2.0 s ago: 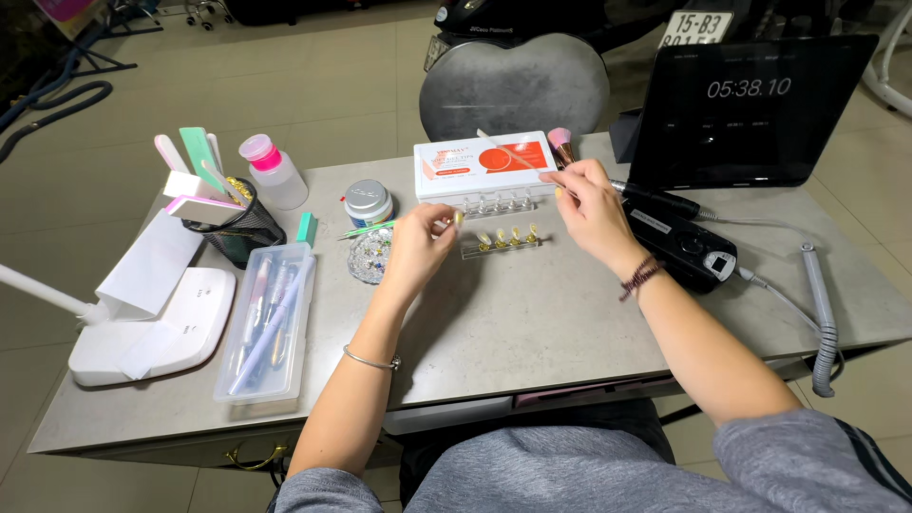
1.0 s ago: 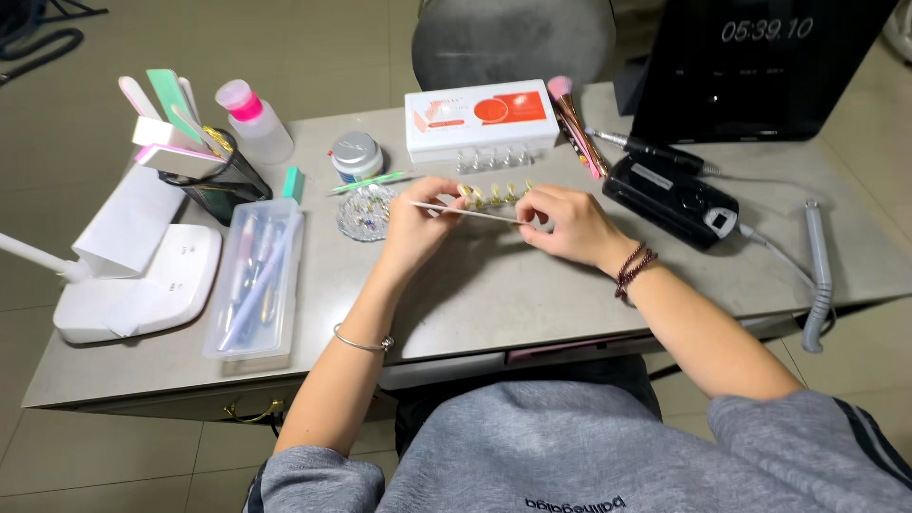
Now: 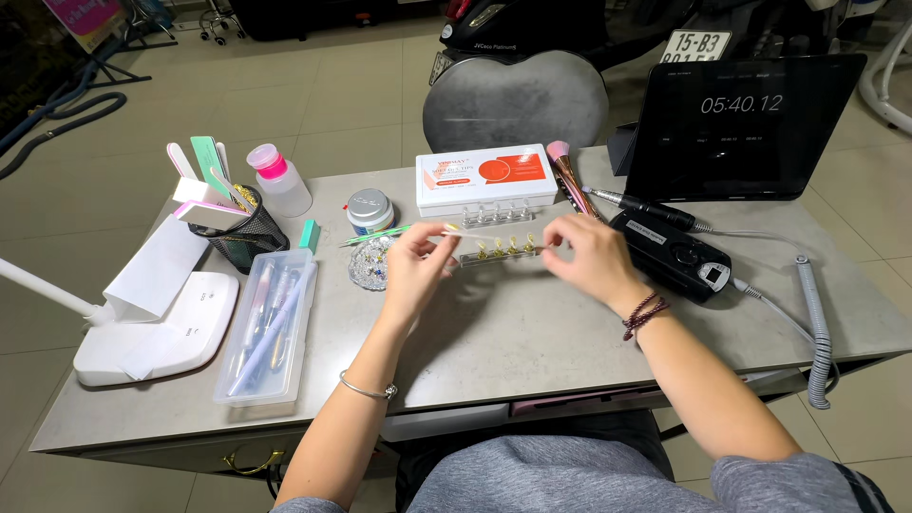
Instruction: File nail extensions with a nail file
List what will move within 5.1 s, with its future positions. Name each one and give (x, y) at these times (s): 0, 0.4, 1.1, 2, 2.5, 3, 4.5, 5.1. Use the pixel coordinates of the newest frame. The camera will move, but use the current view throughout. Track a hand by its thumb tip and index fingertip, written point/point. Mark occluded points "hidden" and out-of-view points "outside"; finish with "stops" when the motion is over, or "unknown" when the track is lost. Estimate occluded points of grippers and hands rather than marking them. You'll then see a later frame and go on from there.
white nail file: (499, 241) (487, 259) (493, 253) (527, 262) (506, 305) (521, 294) (514, 287) (511, 265)
nail tip on gold holder: (452, 229) (464, 240) (477, 246) (499, 279) (504, 276) (508, 285) (500, 274) (492, 267)
left hand: (456, 237)/(455, 230) (463, 245)/(462, 239) (475, 258)/(477, 247) (493, 289)/(497, 286) (499, 284)/(503, 275) (505, 296)/(509, 290) (494, 288)/(501, 281) (490, 276)/(492, 268)
right hand: (545, 248)/(551, 246) (528, 267)/(531, 267) (536, 254)/(538, 250) (562, 228)/(560, 223) (550, 284)/(549, 281) (554, 296)/(553, 295) (547, 299)/(547, 298) (546, 269)/(549, 269)

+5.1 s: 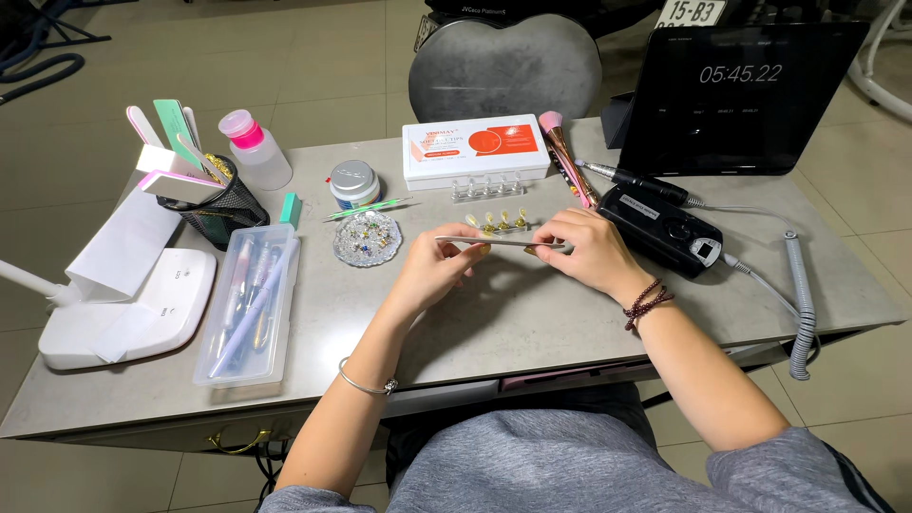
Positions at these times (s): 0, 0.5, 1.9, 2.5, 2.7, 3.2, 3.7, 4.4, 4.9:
white nail file: (503, 242) (519, 212) (534, 211) (521, 217) (481, 232) (510, 224) (514, 218) (527, 228) (514, 257)
nail tip on gold holder: (484, 244) (459, 214) (493, 253) (480, 232) (471, 225) (461, 217) (462, 217) (492, 252) (497, 265)
left hand: (482, 253)/(484, 245) (459, 224)/(460, 218) (488, 261)/(495, 257) (473, 243)/(477, 235) (471, 235)/(471, 230) (457, 227)/(459, 221) (458, 229)/(460, 221) (484, 261)/(492, 260) (489, 271)/(495, 272)
right hand: (539, 246)/(542, 246) (566, 214)/(567, 211) (563, 178)/(563, 167) (564, 187)/(562, 185) (526, 235)/(520, 236) (548, 222)/(540, 220) (553, 216)/(555, 214) (565, 197)/(562, 184) (543, 217)/(540, 207)

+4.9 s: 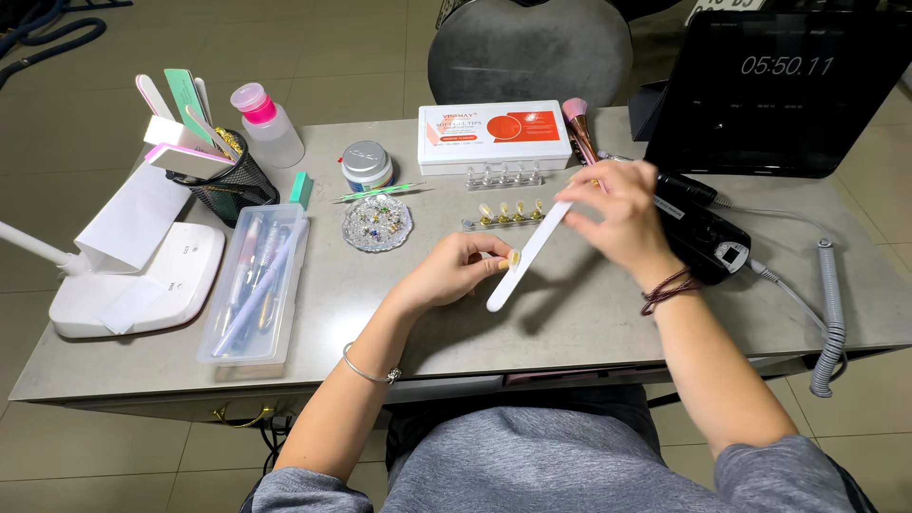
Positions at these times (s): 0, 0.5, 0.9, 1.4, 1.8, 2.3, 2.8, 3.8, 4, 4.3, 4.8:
white nail file: (532, 251) (539, 217) (504, 238) (516, 241) (547, 242) (524, 246) (522, 221) (533, 228) (496, 210) (546, 234) (493, 209)
nail tip on gold holder: (513, 258) (492, 221) (483, 219) (489, 215) (499, 226) (514, 234) (511, 231) (503, 211) (505, 211) (498, 204) (498, 205)
left hand: (505, 265)/(511, 266) (488, 231)/(493, 223) (493, 225)/(495, 219) (494, 224)/(497, 217) (494, 231)/(505, 225) (509, 230)/(519, 224) (507, 227)/(516, 219) (498, 215)/(504, 204) (500, 212)/(506, 205) (490, 205)/(498, 197) (490, 206)/(496, 198)
right hand: (565, 210)/(562, 200) (591, 197)/(592, 193) (537, 264)/(542, 264) (545, 272)/(554, 269) (596, 251)/(599, 247) (582, 225)/(580, 225) (545, 174)/(543, 175) (589, 243)/(591, 239) (523, 252)/(525, 250) (584, 257)/(586, 250) (521, 245)/(523, 239)

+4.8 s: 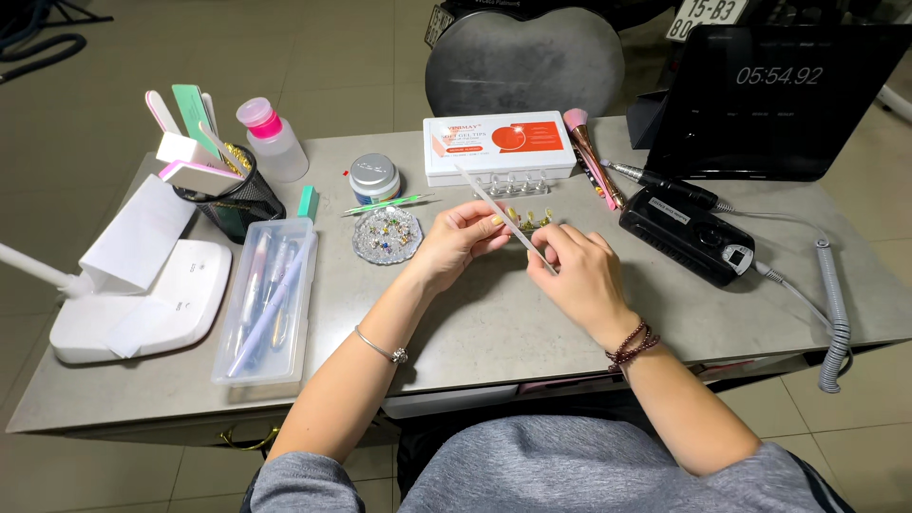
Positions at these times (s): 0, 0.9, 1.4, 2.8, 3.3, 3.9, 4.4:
white nail file: (506, 219) (552, 202) (532, 218) (615, 181) (491, 199) (549, 233) (546, 197)
nail tip on gold holder: (509, 215) (514, 222) (519, 231) (497, 202) (502, 205) (504, 206) (516, 224)
left hand: (502, 216)/(506, 208) (507, 224)/(514, 216) (514, 233)/(522, 226) (491, 204)/(497, 196) (494, 207)/(498, 199) (496, 209)/(501, 201) (510, 225)/(517, 217)
right hand: (534, 255)/(536, 248) (599, 171)/(598, 166) (548, 187)/(542, 173) (628, 238)/(637, 236) (530, 243)/(529, 239) (575, 243)/(579, 243) (582, 162)/(581, 147)

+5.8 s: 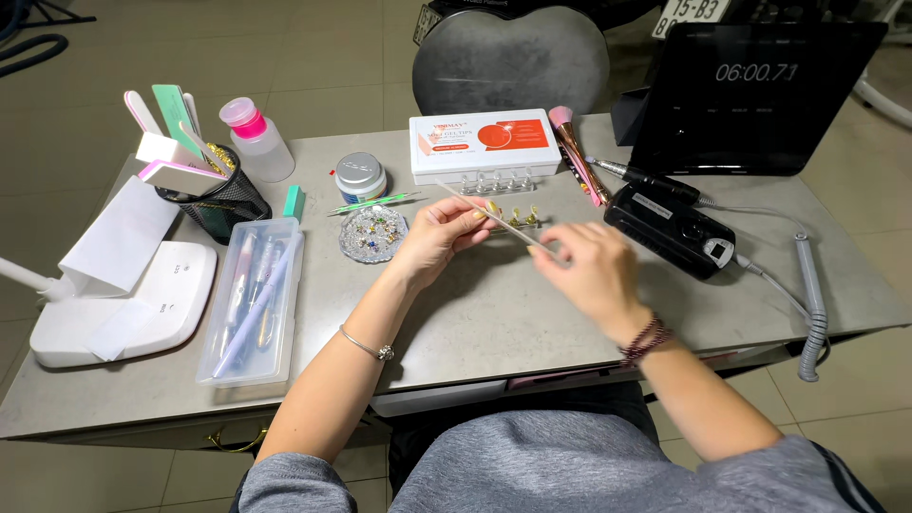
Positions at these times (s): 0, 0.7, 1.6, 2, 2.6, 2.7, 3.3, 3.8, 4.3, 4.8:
white nail file: (500, 221) (538, 216) (503, 222) (560, 162) (523, 218) (547, 181) (541, 182) (547, 208) (547, 223) (489, 207)
nail tip on gold holder: (490, 208) (491, 208) (490, 208) (499, 216) (501, 225) (505, 230) (505, 230) (503, 220) (493, 208) (494, 207)
left hand: (484, 210)/(489, 202) (485, 210)/(489, 198) (486, 214)/(491, 202) (491, 221)/(499, 209) (497, 230)/(505, 218) (500, 234)/(509, 223) (499, 234)/(508, 221) (497, 226)/(504, 216) (486, 214)/(493, 202) (488, 212)/(492, 201)
right hand: (533, 247)/(543, 245) (569, 255)/(574, 261) (533, 249)/(544, 253) (579, 197)/(587, 201) (567, 179)/(567, 169) (581, 146)/(581, 127) (565, 143)/(572, 124) (591, 184)/(598, 177) (605, 228)/(602, 228) (522, 253)/(523, 243)

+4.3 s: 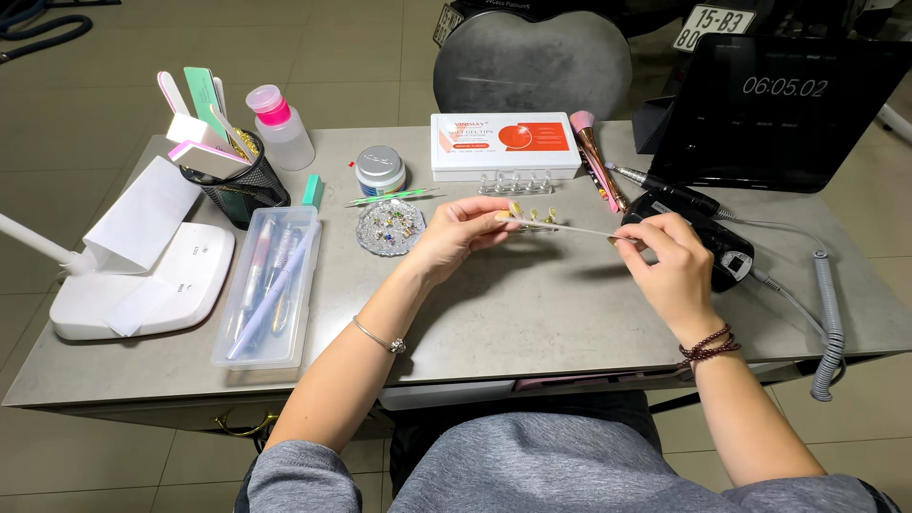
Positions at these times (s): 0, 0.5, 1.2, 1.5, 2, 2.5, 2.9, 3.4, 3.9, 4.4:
white nail file: (566, 228) (509, 208) (512, 218) (549, 223) (562, 185) (548, 216) (552, 221) (546, 228) (529, 224) (513, 217)
nail tip on gold holder: (513, 209) (513, 209) (512, 210) (517, 217) (525, 244) (523, 237) (517, 222) (511, 206) stops
left hand: (506, 215)/(512, 203) (507, 213)/(512, 203) (507, 214)/(511, 203) (511, 220)/(517, 210) (515, 249)/(532, 244) (519, 237)/(528, 228) (513, 225)/(520, 217) (504, 213)/(510, 202) stops
right hand: (624, 236)/(622, 236) (540, 256)/(541, 246) (556, 255)/(560, 253) (610, 220)/(614, 211) (593, 125)/(590, 118) (590, 161)/(586, 160) (612, 203)/(617, 197) (598, 246)/(602, 246) (576, 253)/(576, 247) (551, 251)/(550, 255)

